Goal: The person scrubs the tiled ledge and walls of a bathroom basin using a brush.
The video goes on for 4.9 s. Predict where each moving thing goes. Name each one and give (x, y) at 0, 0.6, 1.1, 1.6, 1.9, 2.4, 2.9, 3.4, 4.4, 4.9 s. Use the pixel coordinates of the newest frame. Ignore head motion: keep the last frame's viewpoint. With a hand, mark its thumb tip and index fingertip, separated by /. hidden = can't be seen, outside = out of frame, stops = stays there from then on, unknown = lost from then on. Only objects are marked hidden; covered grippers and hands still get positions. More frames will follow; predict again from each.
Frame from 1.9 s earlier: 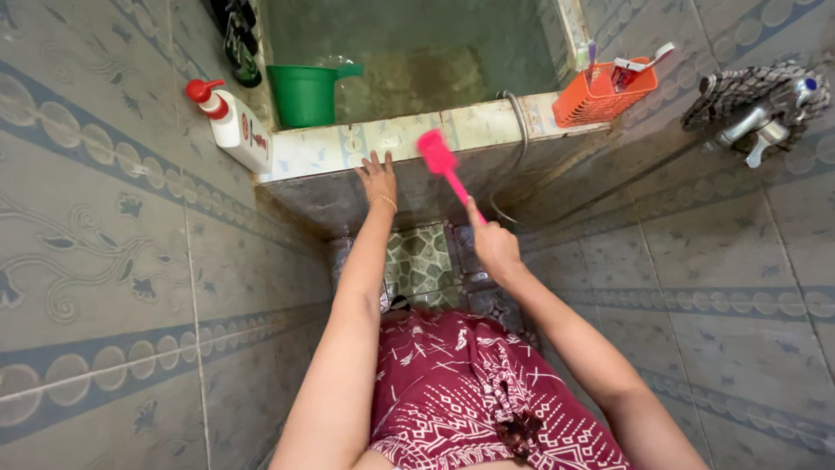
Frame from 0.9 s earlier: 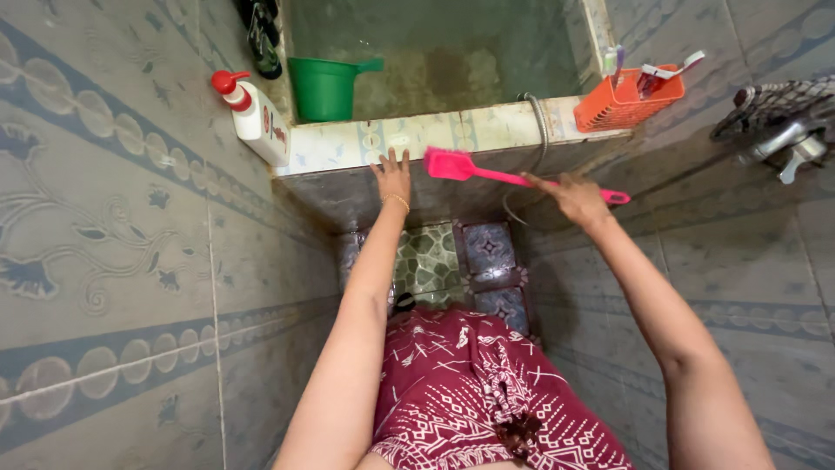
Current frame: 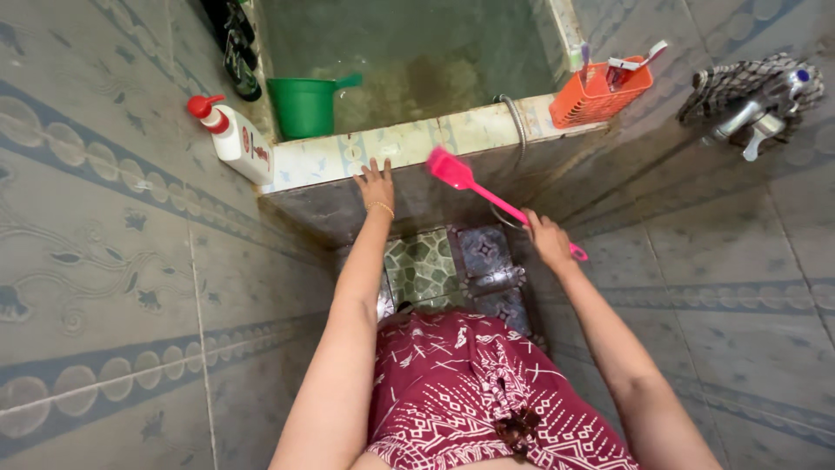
pink long-handled scrub brush: (502, 205) (509, 205) (528, 215) (522, 212) (526, 218) (496, 218) (486, 228) (528, 216) (529, 194) (490, 176)
left hand: (383, 177)/(386, 150) (419, 182)/(415, 154) (431, 197)/(424, 162) (427, 192)/(421, 162) (427, 183)/(423, 160) (420, 180)/(421, 160) (422, 181)/(426, 159) (424, 181)/(428, 156) (424, 189)/(428, 156) (382, 181)/(380, 153)
right hand: (522, 226)/(521, 205) (521, 236)/(529, 228) (533, 238)/(542, 234) (528, 238)/(539, 236) (526, 244)/(537, 243) (499, 245)/(511, 243) (486, 251)/(499, 249) (525, 233)/(539, 233) (531, 211)/(544, 208) (491, 193)/(503, 189)

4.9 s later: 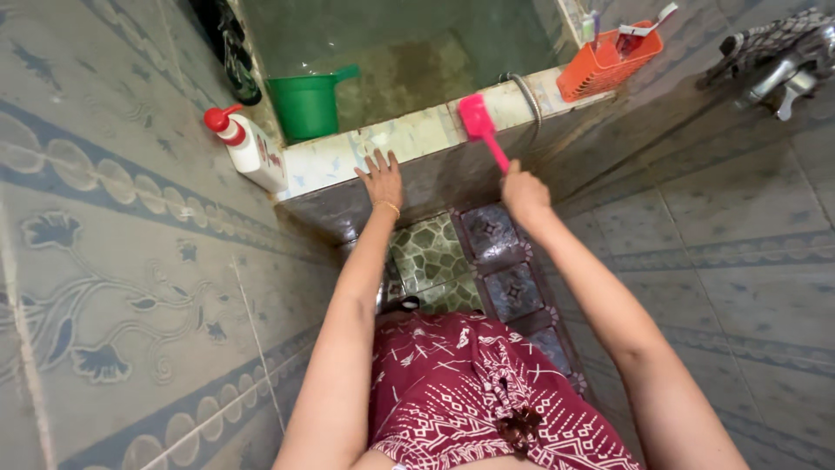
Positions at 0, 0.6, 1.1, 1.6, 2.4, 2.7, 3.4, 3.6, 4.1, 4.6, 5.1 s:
pink long-handled scrub brush: (502, 161) (536, 151) (501, 156) (468, 184) (448, 171) (428, 216) (515, 169) (470, 199) (531, 155) (484, 155) (409, 209)
left hand: (391, 174)/(388, 146) (391, 177)/(392, 150) (395, 180)/(395, 154) (367, 201)/(354, 178) (363, 211)/(348, 188) (361, 216)/(345, 193) (393, 214)/(378, 183) (391, 212)/(375, 182) (380, 211)/(358, 180) (380, 214)/(359, 182) (362, 224)/(330, 200)
right hand: (504, 177)/(516, 172) (539, 162)/(553, 157) (515, 175)/(519, 170) (482, 207)/(493, 198) (464, 187)/(467, 179) (441, 232)/(447, 219) (527, 191)/(530, 184) (489, 224)/(490, 210) (536, 177)/(549, 167) (500, 177)/(502, 170) (426, 226)/(431, 213)

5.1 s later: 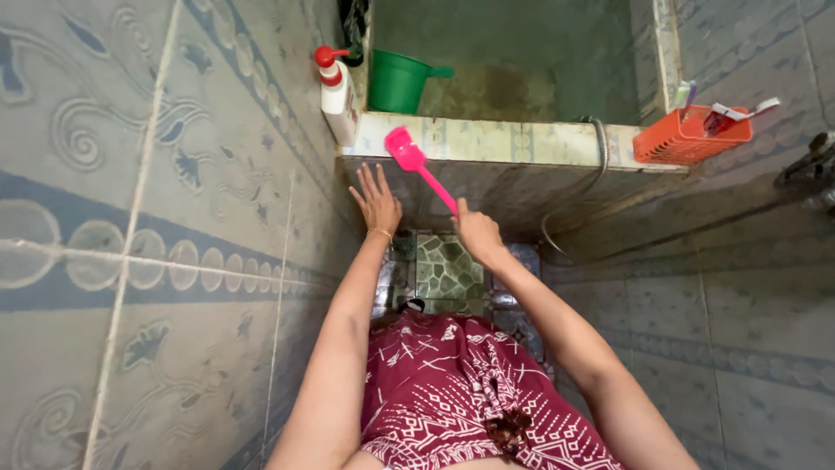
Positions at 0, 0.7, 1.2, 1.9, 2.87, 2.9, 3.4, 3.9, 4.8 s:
pink long-handled scrub brush: (445, 197) (439, 190) (542, 189) (475, 220) (507, 227) (508, 227) (535, 230) stops
left hand: (395, 199)/(376, 165) (385, 204)/(364, 171) (395, 203)/(381, 167) (420, 197)/(407, 157) (450, 170)/(468, 145) stops
right hand: (454, 218)/(463, 209) (462, 208)/(460, 197) (540, 212)/(554, 208) (481, 245)/(491, 240) (509, 253)/(521, 252) (506, 253)/(518, 252) (529, 248)/(539, 251) (517, 252)/(530, 252) (521, 252)/(531, 255)

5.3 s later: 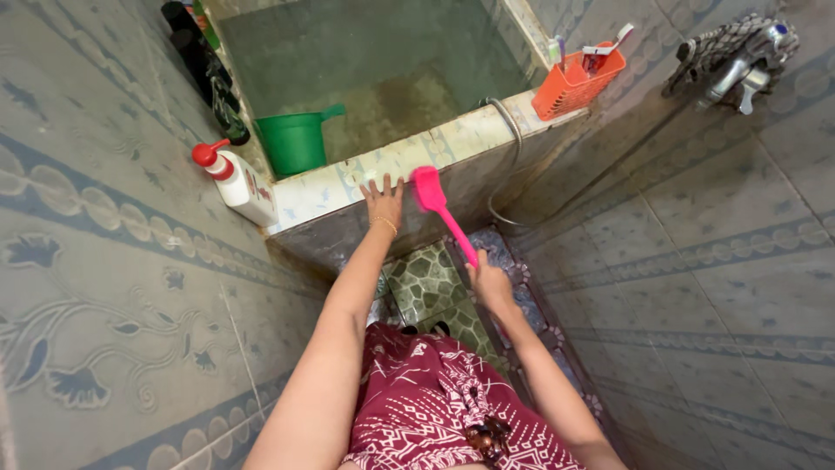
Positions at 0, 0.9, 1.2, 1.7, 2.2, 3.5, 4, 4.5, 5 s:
pink long-handled scrub brush: (461, 239) (486, 230) (496, 226) (501, 214) (472, 231) (478, 223) (516, 193) (486, 216) (494, 223)
right hand: (468, 265)/(480, 259) (490, 253)/(502, 246) (496, 248)/(509, 243) (508, 241)/(520, 234) (481, 258)/(493, 250) (484, 246)/(496, 240) (514, 212)/(527, 211) (489, 238)/(500, 234) (496, 242)/(507, 239)

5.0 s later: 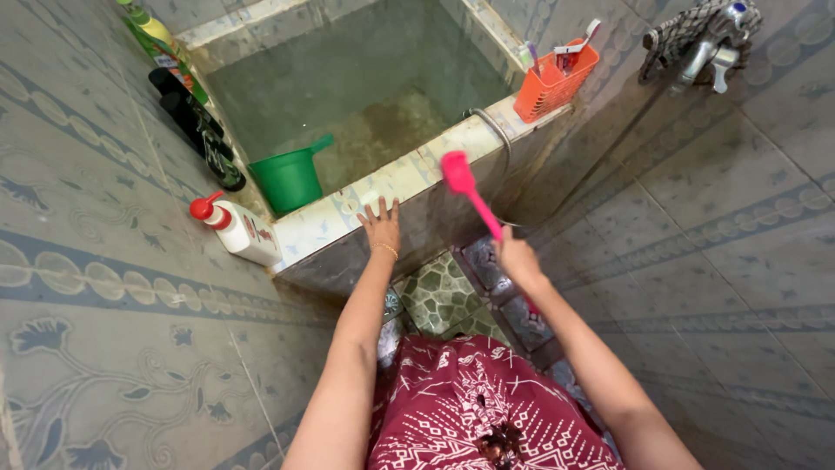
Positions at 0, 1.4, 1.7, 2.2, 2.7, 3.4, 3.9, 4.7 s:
pink long-handled scrub brush: (491, 222) (519, 205) (507, 220) (485, 228) (503, 219) (515, 212) (472, 239) (483, 234)
right hand: (496, 241)/(507, 235) (519, 220)/(531, 217) (508, 234)/(519, 228) (491, 248)/(502, 241) (504, 236)/(516, 229) (517, 231)/(528, 227) (479, 259)/(491, 250) (490, 256)/(501, 247)

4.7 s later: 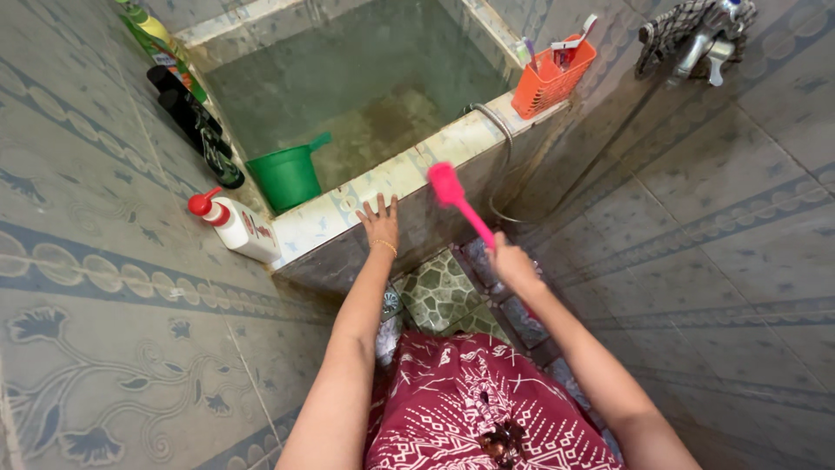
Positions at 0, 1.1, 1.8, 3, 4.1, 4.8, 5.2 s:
pink long-handled scrub brush: (481, 228) (478, 233) (503, 214) (497, 218) (458, 176) (461, 213) (508, 219)
left hand: (388, 221)/(394, 190) (386, 223)/(393, 190) (386, 219)/(392, 188) (387, 219)/(392, 189) (376, 232)/(350, 202) (358, 219)/(329, 204) (438, 191)/(426, 167)
right hand: (489, 251)/(500, 242) (486, 252)/(497, 245) (504, 232)/(516, 227) (503, 234)/(514, 227) (467, 189)/(474, 179) (476, 227)/(482, 216) (510, 235)/(519, 231)

